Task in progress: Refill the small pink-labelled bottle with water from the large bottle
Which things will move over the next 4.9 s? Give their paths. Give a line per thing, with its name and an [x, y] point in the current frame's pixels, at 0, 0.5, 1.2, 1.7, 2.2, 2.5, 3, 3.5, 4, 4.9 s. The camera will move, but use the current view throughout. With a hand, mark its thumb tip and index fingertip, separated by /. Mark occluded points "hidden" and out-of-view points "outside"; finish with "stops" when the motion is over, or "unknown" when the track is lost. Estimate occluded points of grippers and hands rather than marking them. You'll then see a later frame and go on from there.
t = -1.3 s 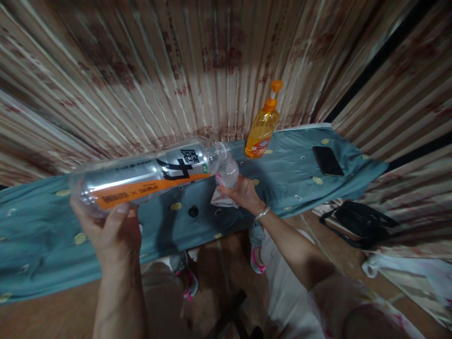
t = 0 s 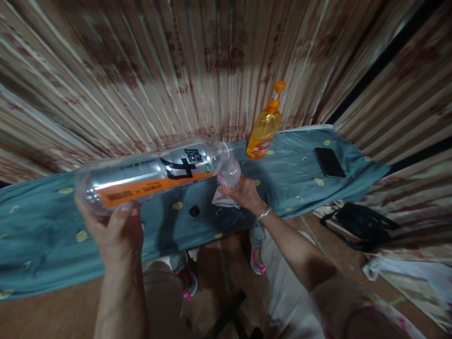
left hand: [143, 206]/[103, 174] [143, 205]/[104, 175] [144, 206]/[92, 173] [137, 208]/[92, 173] [136, 208]/[95, 172] [137, 207]/[93, 173] [137, 203]/[99, 173] [136, 203]/[96, 171] [135, 202]/[102, 174] [138, 202]/[103, 173]

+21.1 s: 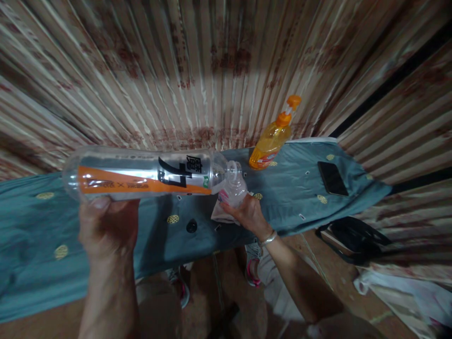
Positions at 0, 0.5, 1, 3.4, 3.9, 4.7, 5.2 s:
large clear bottle with silver and orange label: [147, 174] [146, 173] [144, 173] [144, 176] [145, 182] [148, 183] [148, 184]
left hand: [120, 192]/[99, 157] [121, 187]/[103, 159] [117, 196]/[87, 152] [121, 198]/[82, 156] [117, 206]/[97, 182] [119, 210]/[108, 196] [117, 210]/[110, 211]

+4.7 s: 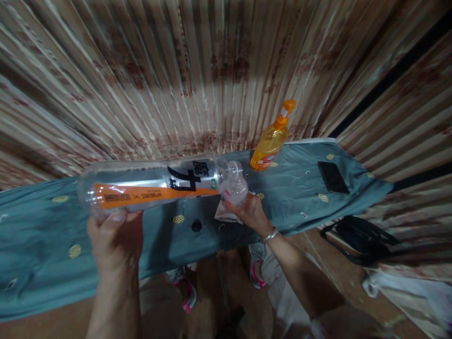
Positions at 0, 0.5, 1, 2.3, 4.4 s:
left hand: [133, 205]/[124, 194] [131, 206]/[125, 207] [133, 207]/[124, 206] [132, 209]/[122, 203] [131, 208]/[124, 199]

